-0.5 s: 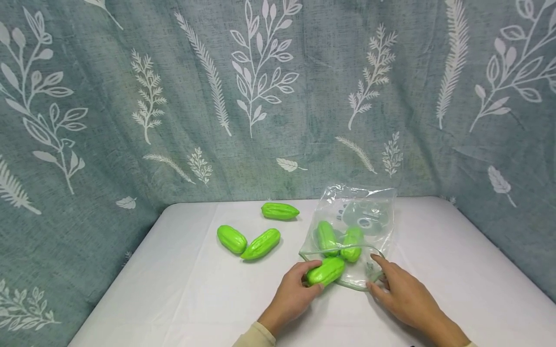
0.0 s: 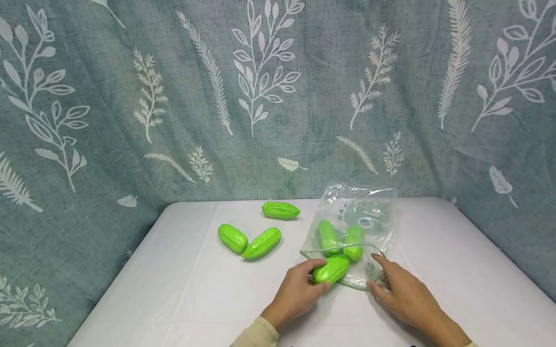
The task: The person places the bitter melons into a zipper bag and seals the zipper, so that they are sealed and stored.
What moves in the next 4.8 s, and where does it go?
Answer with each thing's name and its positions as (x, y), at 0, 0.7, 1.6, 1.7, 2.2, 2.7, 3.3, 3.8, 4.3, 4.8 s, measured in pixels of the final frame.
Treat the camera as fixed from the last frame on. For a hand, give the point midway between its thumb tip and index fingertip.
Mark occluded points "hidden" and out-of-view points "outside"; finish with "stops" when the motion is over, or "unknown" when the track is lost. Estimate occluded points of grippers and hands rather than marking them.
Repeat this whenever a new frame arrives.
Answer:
green bitter melon: (331, 271) (341, 271) (347, 267) (347, 267) (349, 271) (349, 270) (351, 268) (353, 266) (353, 264) (356, 262)
left hand: (333, 270) (342, 268) (348, 267) (348, 268) (348, 274) (355, 293) (356, 289) (357, 287) (358, 283) (360, 280)

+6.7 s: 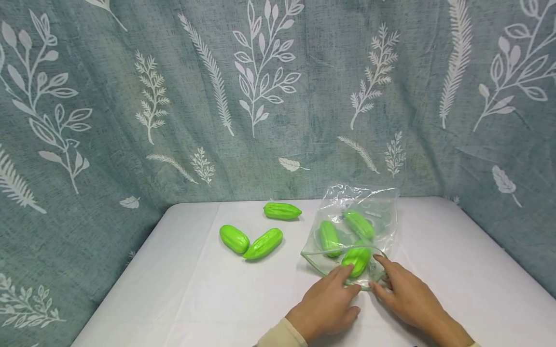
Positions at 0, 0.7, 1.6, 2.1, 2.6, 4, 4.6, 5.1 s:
left hand: (362, 292) (363, 291) (365, 288) (353, 281) (328, 261) (284, 241) (263, 236) (257, 237)

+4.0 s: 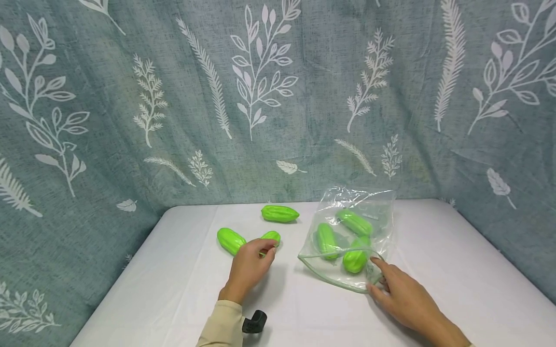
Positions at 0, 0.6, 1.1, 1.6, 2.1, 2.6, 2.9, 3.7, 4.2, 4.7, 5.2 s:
left hand: (282, 243) (261, 238) (255, 239) (254, 241) (259, 244) (262, 246) (264, 247) (269, 247) (269, 247) (270, 246) (274, 246)

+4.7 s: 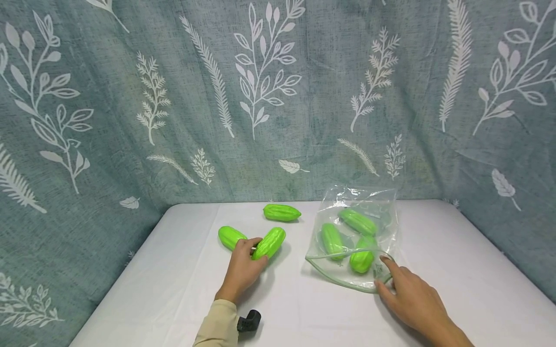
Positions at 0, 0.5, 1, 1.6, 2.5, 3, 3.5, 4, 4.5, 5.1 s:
green bitter melon: (269, 245) (273, 246) (279, 245) (285, 247) (295, 250) (296, 248) (308, 254) (315, 261) (323, 275) (322, 276)
left hand: (272, 245) (276, 245) (282, 241) (289, 245) (295, 250) (296, 249) (307, 254) (313, 262) (321, 275) (323, 273)

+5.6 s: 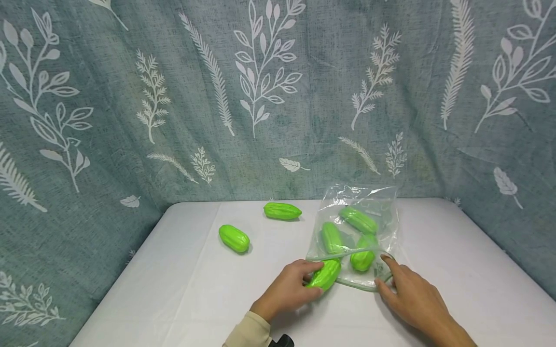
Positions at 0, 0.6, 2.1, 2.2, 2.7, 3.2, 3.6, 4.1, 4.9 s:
green bitter melon: (324, 276) (325, 269) (332, 266) (332, 266) (334, 264) (336, 264) (337, 263) stops
left hand: (329, 273) (326, 269) (329, 271) (329, 272) (333, 278) (339, 282) (344, 282) (346, 281) (349, 296)

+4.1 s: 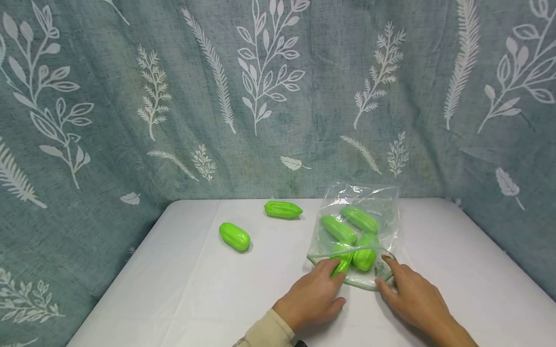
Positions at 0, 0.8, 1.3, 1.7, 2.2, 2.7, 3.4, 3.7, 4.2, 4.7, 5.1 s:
green bitter melon: (341, 260) (341, 260) (341, 255) (344, 252) (344, 250) (344, 251) (346, 247) stops
left hand: (347, 281) (350, 296) (351, 292) (352, 289) (354, 288) (349, 295) (350, 289) (351, 286) (353, 285) (350, 282) (341, 272)

